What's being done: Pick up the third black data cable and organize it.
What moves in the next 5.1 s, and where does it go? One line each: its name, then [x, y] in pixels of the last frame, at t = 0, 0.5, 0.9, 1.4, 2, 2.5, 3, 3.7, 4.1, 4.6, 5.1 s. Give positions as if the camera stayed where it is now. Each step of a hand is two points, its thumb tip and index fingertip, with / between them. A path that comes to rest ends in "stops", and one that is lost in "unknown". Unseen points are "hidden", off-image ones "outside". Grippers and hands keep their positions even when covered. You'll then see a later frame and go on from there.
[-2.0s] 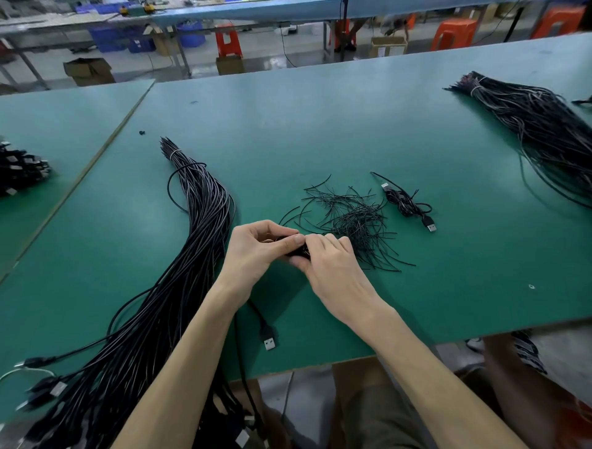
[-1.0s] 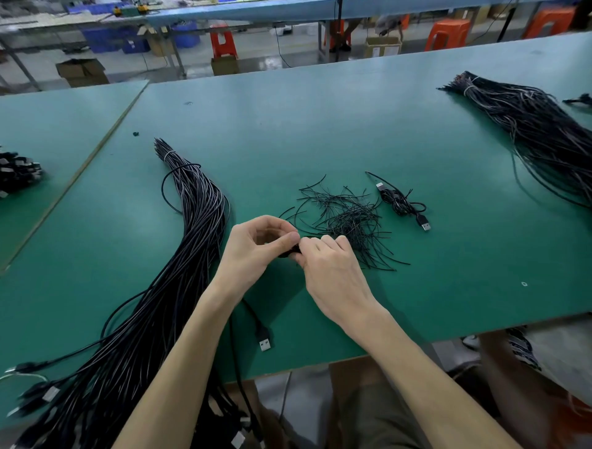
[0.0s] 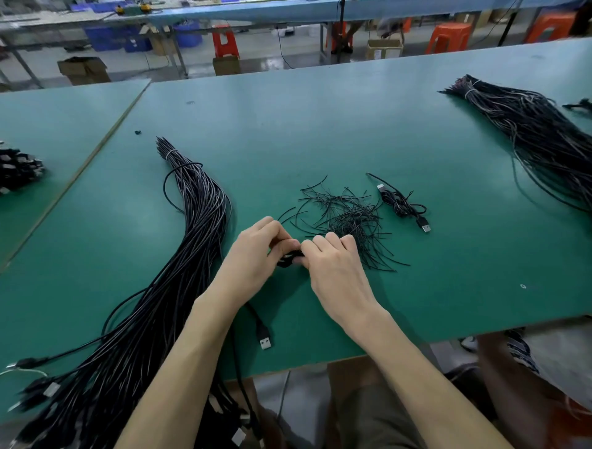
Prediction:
black USB data cable: [294, 256] [307, 248] [307, 247] [296, 236] [304, 225] [296, 217] [325, 233] [319, 236] [309, 223] [311, 236] [305, 226]
left hand: [294, 240]/[285, 248] [302, 230]/[287, 239] [301, 236]/[290, 250] [284, 220]/[277, 236] [288, 217]/[286, 236] [281, 212]/[282, 232] [307, 228]/[303, 239] [305, 228]/[302, 239] [293, 220]/[291, 238] [298, 226]/[294, 246] [301, 229]/[293, 234]
right hand: [305, 253]/[309, 261] [326, 250]/[317, 249] [324, 248]/[316, 250] [307, 234]/[300, 224] [304, 239]/[304, 234] [298, 238]/[304, 217] [343, 208]/[309, 253] [323, 222]/[317, 248] [309, 232]/[303, 230] [328, 236]/[309, 215] [309, 237]/[308, 225]

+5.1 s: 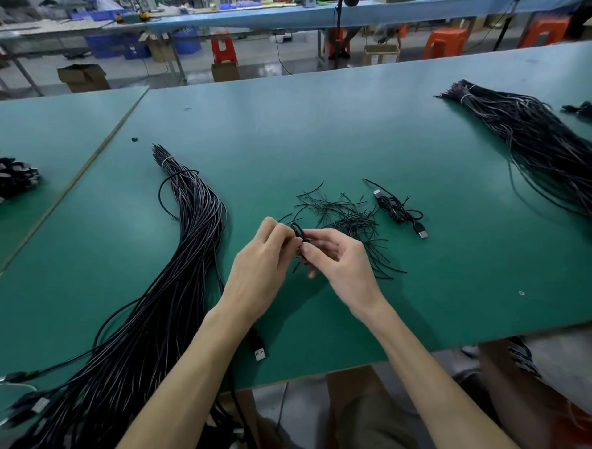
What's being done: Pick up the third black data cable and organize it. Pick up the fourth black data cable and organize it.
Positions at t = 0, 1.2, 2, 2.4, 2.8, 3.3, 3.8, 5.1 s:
black USB data cable: [300, 235] [315, 234] [283, 212] [372, 214] [398, 214] [402, 203] stops
left hand: [296, 238]/[289, 243] [303, 237]/[300, 252] [277, 203]/[283, 207] [374, 198]/[363, 210] [388, 206]/[375, 205] [352, 189]/[361, 184] [216, 233]/[186, 223] [291, 230]/[286, 245]
right hand: [305, 246]/[304, 234] [313, 243]/[312, 219] [297, 251]/[305, 233] [302, 260]/[310, 261] [308, 261]/[304, 263] [298, 260]/[298, 265] [292, 254]/[286, 252] [300, 245]/[296, 270]

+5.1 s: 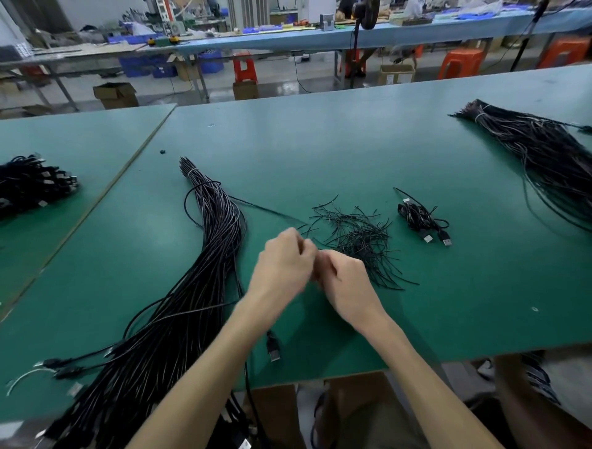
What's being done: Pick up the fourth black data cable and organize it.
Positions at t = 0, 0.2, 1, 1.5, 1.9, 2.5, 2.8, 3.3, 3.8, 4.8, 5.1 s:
black USB data cable: [310, 259] [333, 260] [310, 243] [324, 286] [321, 313] [321, 330] [318, 327] [314, 336] [289, 318] [318, 247] [317, 245]
left hand: [307, 239]/[302, 253] [330, 250]/[328, 266] [242, 207]/[236, 214] [256, 212]/[263, 210] [249, 204]/[260, 213] [275, 211]/[288, 208] [269, 212]/[283, 209] [282, 213]/[285, 231] [259, 204]/[265, 217] [312, 234]/[292, 267] [316, 233]/[307, 264]
right hand: [315, 253]/[310, 277] [339, 235]/[320, 256] [383, 230]/[363, 233] [338, 241]/[324, 242] [321, 252]/[309, 254] [316, 255]/[305, 255] [320, 251]/[310, 262] [311, 256]/[321, 226] [274, 300]/[281, 284] [320, 249]/[320, 266] [318, 245]/[318, 265]

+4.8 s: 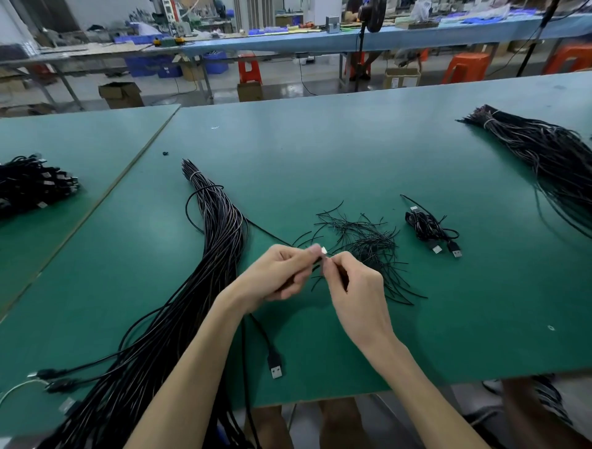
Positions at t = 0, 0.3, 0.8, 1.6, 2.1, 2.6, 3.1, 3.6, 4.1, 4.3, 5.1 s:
black USB data cable: [323, 257] [322, 255] [327, 253] [316, 255] [316, 258] [306, 253] [319, 254] [302, 252] [292, 258] [302, 260] [305, 257]
left hand: [318, 244]/[295, 278] [322, 243]/[311, 275] [317, 250]/[325, 262] [313, 243]/[332, 241] [313, 233]/[331, 235] [298, 225]/[311, 228] [306, 231]/[321, 234] [290, 230]/[307, 232] [275, 221]/[285, 226] [290, 235]/[288, 245] [285, 231]/[284, 238]
right hand: [325, 259]/[325, 277] [323, 256]/[323, 276] [332, 256]/[329, 260] [317, 265]/[317, 248] [318, 277]/[321, 248] [309, 272]/[318, 264] [325, 267]/[332, 272] [311, 267]/[319, 284] [306, 268]/[313, 287] [307, 269]/[320, 289] [331, 251]/[335, 280]

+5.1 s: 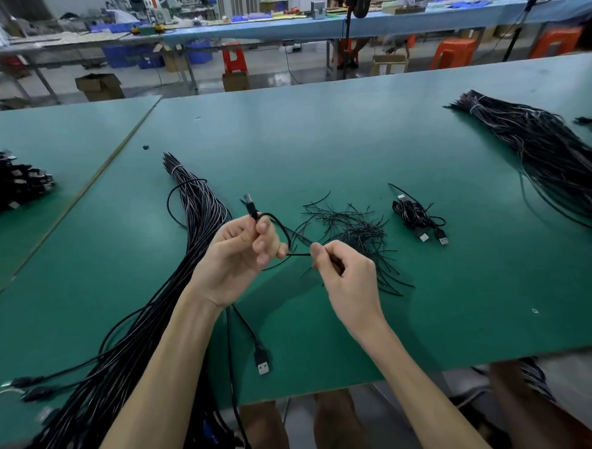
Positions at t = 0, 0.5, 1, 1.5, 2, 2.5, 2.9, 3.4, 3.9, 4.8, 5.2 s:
black USB data cable: [290, 250] [284, 254] [305, 240] [285, 242] [297, 257] [294, 242] [281, 236] [298, 256] [303, 257] [299, 244] [299, 235]
left hand: [266, 224]/[266, 231] [268, 227]/[269, 242] [297, 242]/[304, 250] [265, 213]/[274, 220] [287, 252]/[282, 271] [290, 230]/[303, 234] [263, 213]/[277, 218] [294, 237]/[297, 253] [296, 246]/[297, 265] [297, 232]/[307, 239] [288, 220]/[304, 226]
right hand: [317, 243]/[321, 273] [322, 240]/[324, 270] [313, 249]/[306, 249] [300, 259]/[295, 269] [301, 261]/[316, 254] [299, 257]/[308, 250] [297, 256]/[302, 275] [314, 248]/[316, 256] [319, 252]/[319, 251] [302, 259]/[307, 259] [304, 257]/[305, 264]

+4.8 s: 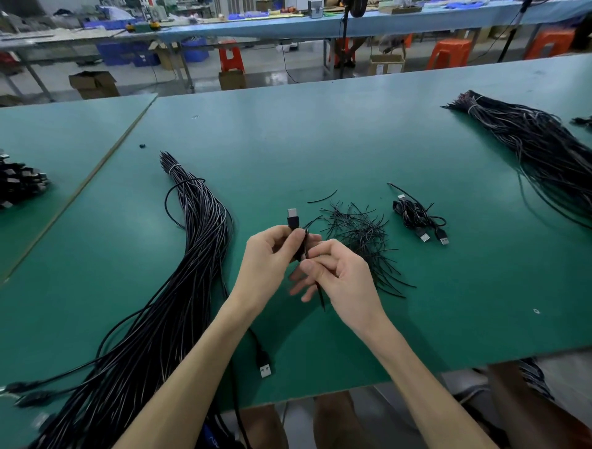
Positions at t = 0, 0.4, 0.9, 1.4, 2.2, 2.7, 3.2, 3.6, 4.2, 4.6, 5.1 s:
black USB data cable: [301, 245] [300, 236] [263, 229] [273, 232] [280, 240] [302, 256] [305, 257] [308, 258] [309, 260] [309, 259] [312, 263]
left hand: [298, 233]/[309, 240] [289, 220]/[306, 227] [249, 216]/[251, 220] [256, 215]/[265, 223] [265, 222]/[274, 232] [295, 234]/[302, 255] [304, 233]/[304, 259] [304, 233]/[318, 256] [307, 255]/[317, 258] [304, 254]/[315, 263] [314, 263]/[313, 276]
right hand: [304, 261]/[309, 261] [305, 259]/[306, 266] [313, 259]/[307, 257] [283, 284]/[287, 275] [307, 260]/[305, 263] [309, 252]/[311, 244] [320, 252]/[323, 256] [323, 252]/[324, 259] [323, 255]/[322, 261] [325, 253]/[318, 257] [311, 247]/[309, 245]

